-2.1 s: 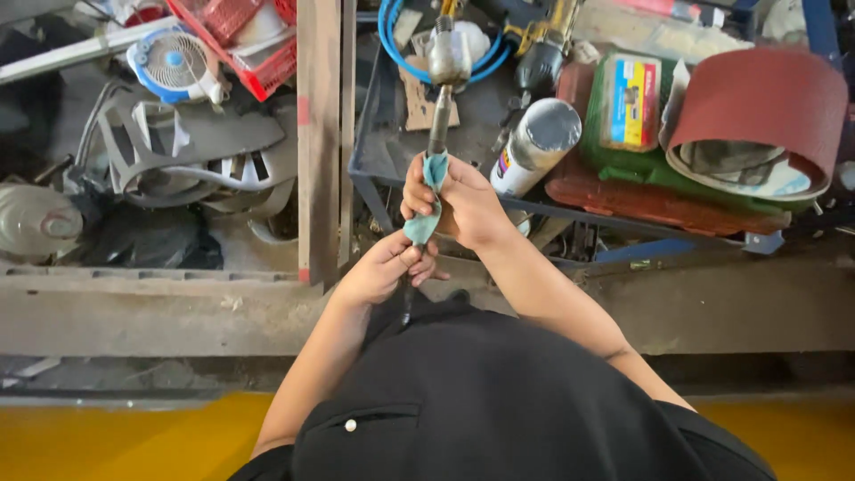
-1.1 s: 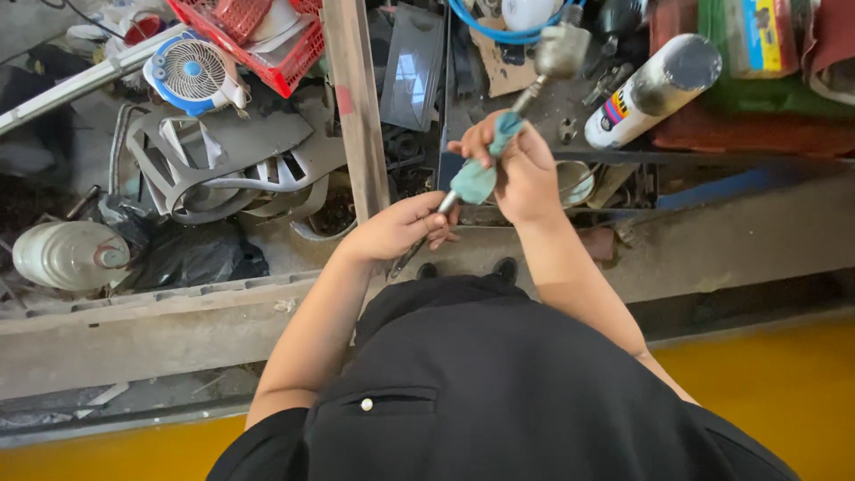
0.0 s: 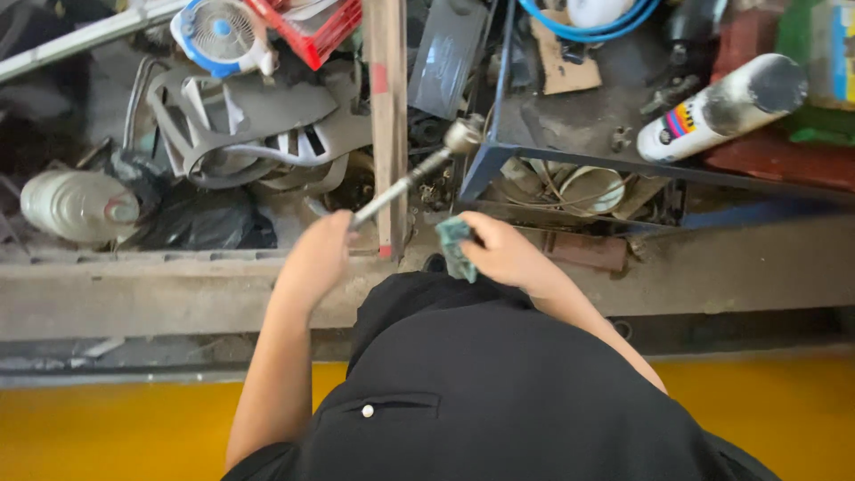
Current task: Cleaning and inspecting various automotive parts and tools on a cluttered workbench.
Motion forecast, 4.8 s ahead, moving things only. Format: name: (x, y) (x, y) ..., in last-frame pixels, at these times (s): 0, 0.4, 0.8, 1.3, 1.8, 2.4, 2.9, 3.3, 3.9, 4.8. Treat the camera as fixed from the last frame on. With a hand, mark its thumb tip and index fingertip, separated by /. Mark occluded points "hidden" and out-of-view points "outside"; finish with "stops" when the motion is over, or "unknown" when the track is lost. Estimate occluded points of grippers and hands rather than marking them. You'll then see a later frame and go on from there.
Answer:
long metal socket wrench: (398, 187) (378, 207) (384, 214) (388, 203) (387, 193) (385, 194) (387, 194) (385, 194) (379, 216) (448, 188)
teal cleaning rag: (457, 246) (439, 237) (423, 229) (406, 221) (411, 216) (401, 224) (397, 224) (396, 226) (451, 235) (435, 160)
left hand: (350, 234)/(351, 233) (364, 217)/(357, 215) (396, 237)/(391, 225) (392, 230)/(389, 216) (389, 218)/(386, 210) (385, 213)/(383, 206) (388, 213)/(386, 207) (388, 209)/(389, 199) (353, 240)/(353, 240) (436, 255)/(443, 253)
right hand: (460, 241)/(451, 230) (385, 256)/(342, 235) (402, 248)/(370, 231) (412, 239)/(378, 219) (415, 234)/(377, 212) (408, 241)/(368, 220) (405, 240)/(362, 222) (405, 239)/(368, 217) (462, 231)/(455, 207) (468, 146)/(452, 147)

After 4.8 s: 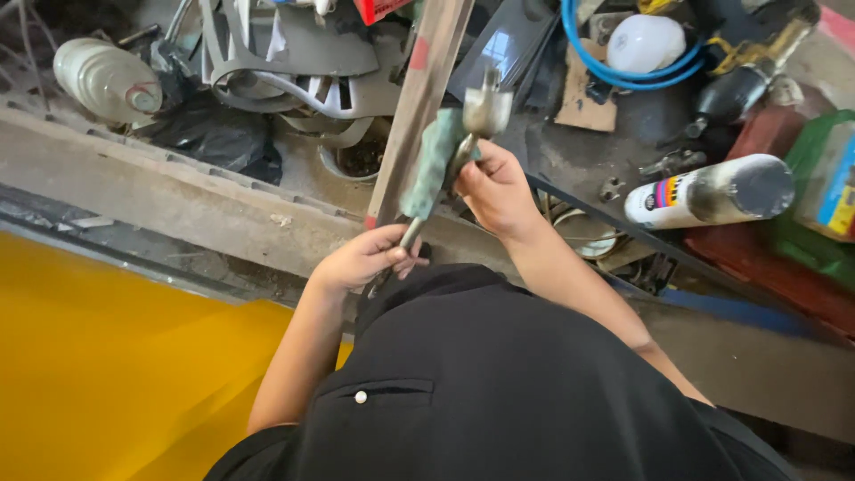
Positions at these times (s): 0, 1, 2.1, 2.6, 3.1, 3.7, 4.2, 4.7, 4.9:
long metal socket wrench: (438, 194) (476, 139) (525, 137) (519, 16) (533, 6) (540, 79) stops
teal cleaning rag: (434, 163) (529, 255) (585, 296) (581, 298) (580, 307) (565, 254) (478, 262) (478, 271) (493, 295)
left hand: (409, 253)/(416, 253) (427, 181)/(424, 167) (478, 175)/(467, 167) (501, 51)/(488, 54) (517, 39)/(505, 37) (538, 217)/(538, 185) (488, 260)/(489, 247) (467, 268)/(472, 265) (486, 291)/(484, 288)
right hand: (470, 160)/(455, 155) (557, 261)/(548, 250) (605, 301)/(595, 289) (606, 298)/(591, 288) (603, 309)/(590, 298) (576, 275)/(572, 254) (512, 245)/(496, 237) (526, 268)/(516, 259) (539, 304)/(530, 292)

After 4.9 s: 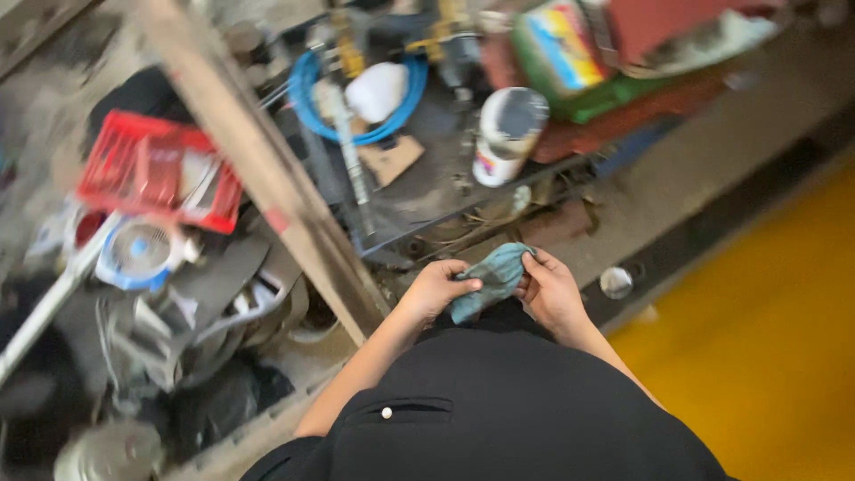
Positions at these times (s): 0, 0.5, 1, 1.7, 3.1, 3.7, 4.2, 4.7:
teal cleaning rag: (490, 281) (603, 271) (729, 256) (806, 209) outside outside hidden hidden
left hand: (481, 284)/(479, 282) (590, 259)/(588, 265) (698, 241)/(695, 236) (776, 194)/(767, 199) (821, 88)/(810, 82) (727, 94)/(714, 90) (772, 121)/(761, 126) outside
right hand: (528, 254)/(513, 253) (652, 274)/(638, 268) (783, 269)/(776, 256) outside/(852, 205) outside (822, 103)/(817, 96) outside outside

